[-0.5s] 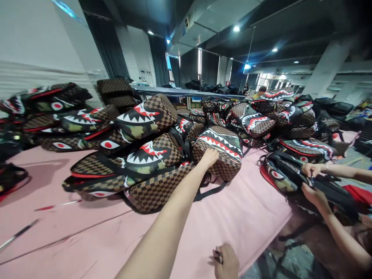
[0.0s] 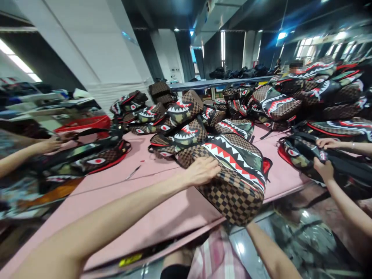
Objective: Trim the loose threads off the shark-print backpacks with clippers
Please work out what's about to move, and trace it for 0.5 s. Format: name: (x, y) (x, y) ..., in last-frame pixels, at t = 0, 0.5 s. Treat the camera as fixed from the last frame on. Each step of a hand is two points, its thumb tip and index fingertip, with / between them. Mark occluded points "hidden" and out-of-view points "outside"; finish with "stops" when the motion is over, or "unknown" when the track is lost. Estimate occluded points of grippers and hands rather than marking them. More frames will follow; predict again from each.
checkered shark-print backpack: (230, 177) (141, 258)
small black thread clippers: (238, 212) (247, 234)
left hand: (216, 171)/(216, 171) outside

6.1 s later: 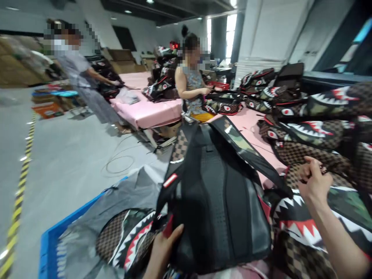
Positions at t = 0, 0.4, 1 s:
checkered shark-print backpack: (218, 198) (247, 212) (247, 204)
small black thread clippers: (321, 168) (248, 166) (256, 197)
right hand: (305, 161)/(300, 161) (250, 170)/(246, 168) (259, 190)/(251, 189)

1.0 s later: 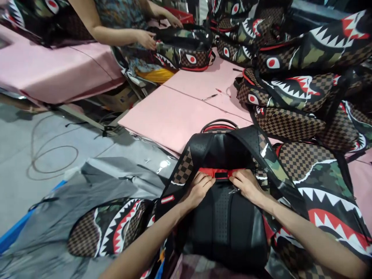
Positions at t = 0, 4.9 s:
checkered shark-print backpack: (317, 205) (231, 196)
small black thread clippers: (234, 190) (279, 272)
left hand: (210, 184)/(216, 181) (203, 211)/(194, 194)
right hand: (237, 181)/(228, 180) (272, 269)/(272, 247)

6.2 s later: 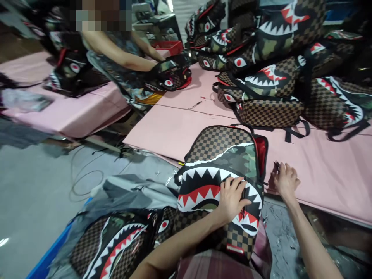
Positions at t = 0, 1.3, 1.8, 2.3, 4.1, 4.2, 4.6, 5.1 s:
checkered shark-print backpack: (221, 190) (217, 186) (218, 187) (216, 184) (217, 188) (218, 190) (217, 195) (218, 188)
small black thread clippers: (276, 168) (278, 175) (278, 175) (278, 175) (283, 170) (281, 172) (285, 177) (270, 185)
left hand: (249, 201)/(246, 184) (235, 205)/(239, 188) (231, 226)/(238, 218) outside/(238, 278) (214, 133)/(212, 126) (212, 138)/(212, 129) (207, 144)/(206, 134) unknown

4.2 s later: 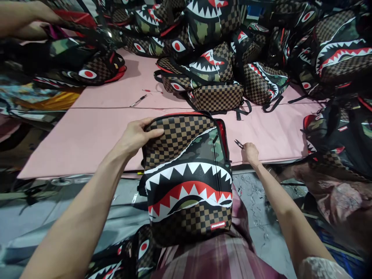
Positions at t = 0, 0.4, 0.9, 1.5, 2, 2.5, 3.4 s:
checkered shark-print backpack: (187, 178) (188, 183) (190, 178) (191, 184) (173, 187) (163, 191) (163, 190)
small black thread clippers: (239, 144) (242, 147) (231, 157) (222, 156) (116, 180) (94, 180) (122, 169)
left hand: (166, 129)/(164, 120) (161, 137)/(157, 126) unknown
right hand: (245, 146)/(244, 146) (241, 145)/(241, 149) (228, 156)/(228, 156) (220, 156)/(224, 148) (141, 172)/(150, 169) (126, 172)/(137, 172) (148, 164)/(153, 161)

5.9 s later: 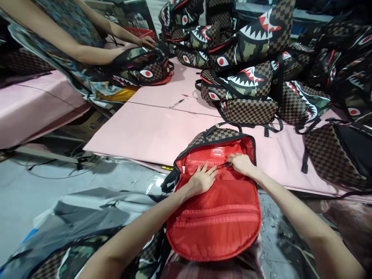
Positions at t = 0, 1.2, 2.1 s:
checkered shark-print backpack: (214, 194) (219, 198) (205, 208)
small black thread clippers: (224, 164) (276, 186) (241, 198)
right hand: (232, 163)/(224, 162) (271, 182)/(263, 175) (242, 200)/(235, 197)

